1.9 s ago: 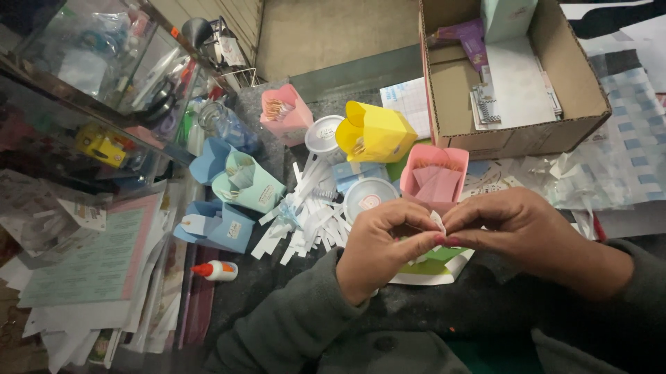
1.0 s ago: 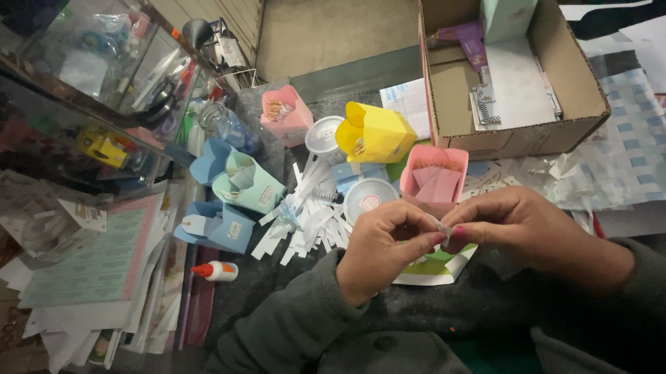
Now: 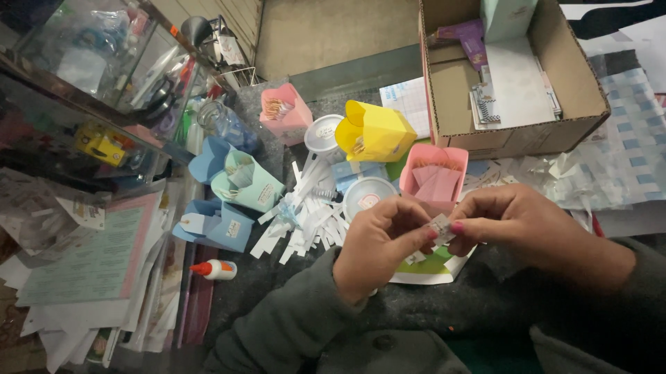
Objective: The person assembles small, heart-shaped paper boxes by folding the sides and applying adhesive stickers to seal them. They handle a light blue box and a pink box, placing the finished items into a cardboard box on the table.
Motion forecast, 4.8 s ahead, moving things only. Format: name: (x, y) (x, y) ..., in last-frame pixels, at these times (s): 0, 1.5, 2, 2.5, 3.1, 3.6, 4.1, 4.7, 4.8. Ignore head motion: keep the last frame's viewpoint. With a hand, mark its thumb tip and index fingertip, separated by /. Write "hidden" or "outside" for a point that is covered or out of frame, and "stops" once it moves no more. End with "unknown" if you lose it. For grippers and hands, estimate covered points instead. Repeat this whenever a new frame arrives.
left hand: (431, 235)/(427, 226) (443, 245)/(434, 227) (442, 247)/(438, 233) (437, 243)/(439, 234) (436, 244)/(437, 235) (433, 240)/(436, 234) stops
right hand: (459, 227)/(453, 235) (459, 247)/(438, 227) (457, 238)/(448, 232) (456, 237)/(449, 232) (456, 238)/(447, 232) (455, 236)/(445, 231) (454, 237)/(445, 231) (452, 242)/(442, 229) (453, 242)/(442, 229)

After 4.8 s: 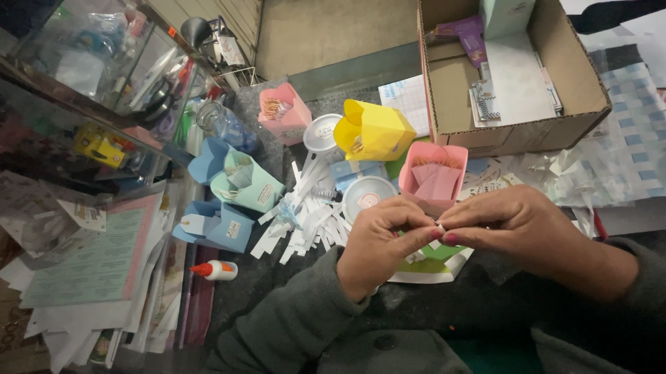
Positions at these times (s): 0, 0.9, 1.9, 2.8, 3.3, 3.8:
small sticker backing paper: hidden hidden hidden (444, 229) (548, 172) hidden
right hand: (453, 240)/(442, 227) (453, 239)/(441, 224) (453, 243)/(445, 226) (455, 237)/(448, 227) (529, 176)/(537, 168) (481, 252)/(465, 232)

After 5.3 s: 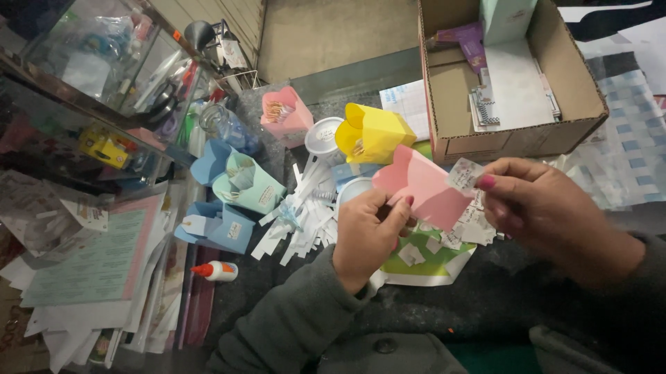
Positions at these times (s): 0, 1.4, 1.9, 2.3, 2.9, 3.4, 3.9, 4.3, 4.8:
small white printed sticker: (464, 177) (441, 195) stops
left hand: (409, 202)/(411, 212) (412, 205)/(415, 212) (416, 209)/(417, 211) (425, 217)/(418, 209) stops
right hand: (487, 178)/(484, 188) (465, 196)/(459, 205) (465, 196)/(459, 205) (463, 198)/(458, 206) (461, 205)/(453, 214) stops

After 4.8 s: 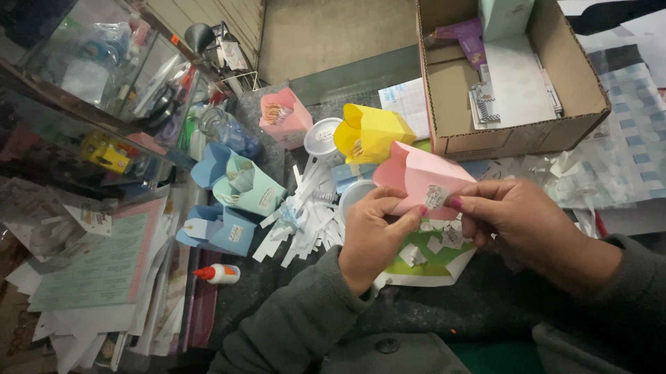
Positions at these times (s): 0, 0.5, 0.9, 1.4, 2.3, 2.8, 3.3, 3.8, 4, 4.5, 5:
pink scalloped paper box with paper strips inside: (424, 182) (422, 181) (421, 184) (420, 185) (426, 183) (427, 184) (425, 187) (423, 188) (425, 186) (430, 189) (430, 198)
left hand: (420, 216)/(419, 210) (417, 214)/(415, 206) (420, 215)/(412, 209) (420, 214)/(411, 210) (430, 203)/(412, 184) (435, 195)/(427, 179) (434, 194)/(432, 183) (433, 190)/(433, 181) (433, 193)/(430, 186) (428, 200)/(417, 206) (436, 212)/(423, 216)
right hand: (459, 198)/(451, 211) (464, 196)/(465, 213) (470, 190)/(474, 188) (447, 224)/(461, 162) (441, 223)/(453, 175) (440, 222)/(456, 175) (440, 226)/(455, 173) (438, 227)/(453, 174) (439, 224)/(454, 171) (441, 221)/(467, 157) (443, 224)/(459, 184)

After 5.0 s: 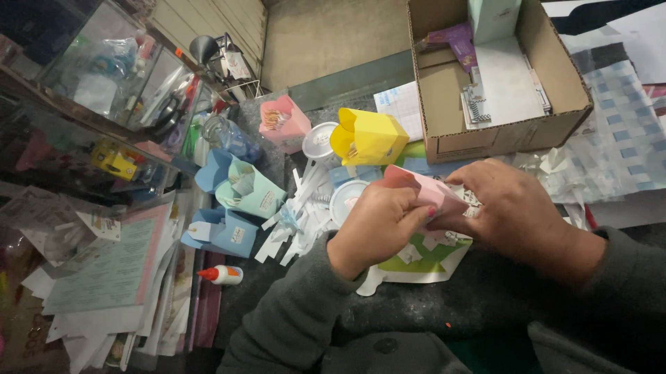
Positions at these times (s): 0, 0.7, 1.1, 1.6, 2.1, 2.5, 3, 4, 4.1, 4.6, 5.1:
pink scalloped paper box with paper strips inside: (425, 197) (427, 198) (425, 203) (422, 206) (427, 204) (427, 199) (436, 198) (423, 164) (437, 184) (445, 209) (440, 207)
left hand: (431, 211)/(418, 216) (438, 214)/(426, 221) (432, 217)/(423, 214) (429, 226)/(419, 222) (424, 219)/(419, 215) (417, 241)/(426, 235) (426, 242)/(390, 170) (437, 216)/(409, 146) (440, 218)/(412, 154) (440, 220)/(419, 173) (431, 218)/(410, 167)
right hand: (439, 223)/(453, 184) (433, 228)/(447, 179) (442, 232)/(439, 195) (436, 234)/(434, 194) (453, 195)/(454, 163) (445, 235)/(434, 152) (451, 219)/(455, 157) (441, 221)/(456, 174) (445, 220)/(459, 166) (454, 220)/(454, 159) (451, 226)/(452, 163)

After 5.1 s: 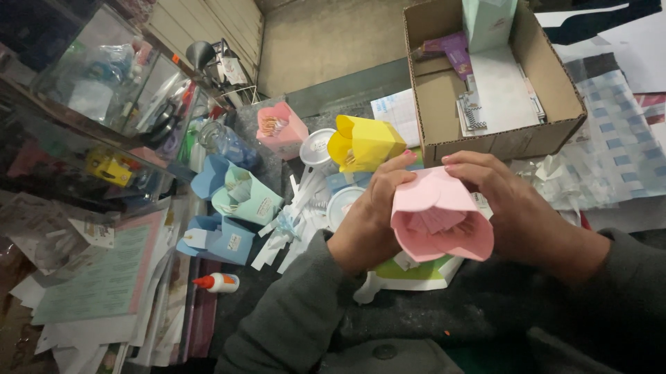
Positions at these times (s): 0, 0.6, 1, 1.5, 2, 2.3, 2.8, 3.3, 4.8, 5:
pink scalloped paper box with paper strips inside: (440, 214) (446, 204) (427, 171) (433, 163) (422, 169) (431, 178) (392, 150) (418, 172) stops
left hand: (431, 224)/(410, 174) (437, 231)/(405, 154) (417, 205)/(417, 172) (427, 209)/(412, 161) (443, 224)/(409, 172) (442, 228)/(411, 151) (406, 200)/(387, 160) (430, 222)/(407, 173) (429, 220)/(403, 165) (430, 220)/(404, 165)
right hand: (451, 233)/(452, 170) (451, 222)/(457, 164) (445, 229)/(455, 166) (448, 216)/(458, 171) (453, 228)/(445, 163) (448, 229)/(441, 167) (478, 173)/(475, 140) (484, 194)/(488, 188) (512, 214)/(532, 199) (517, 205)/(529, 197)

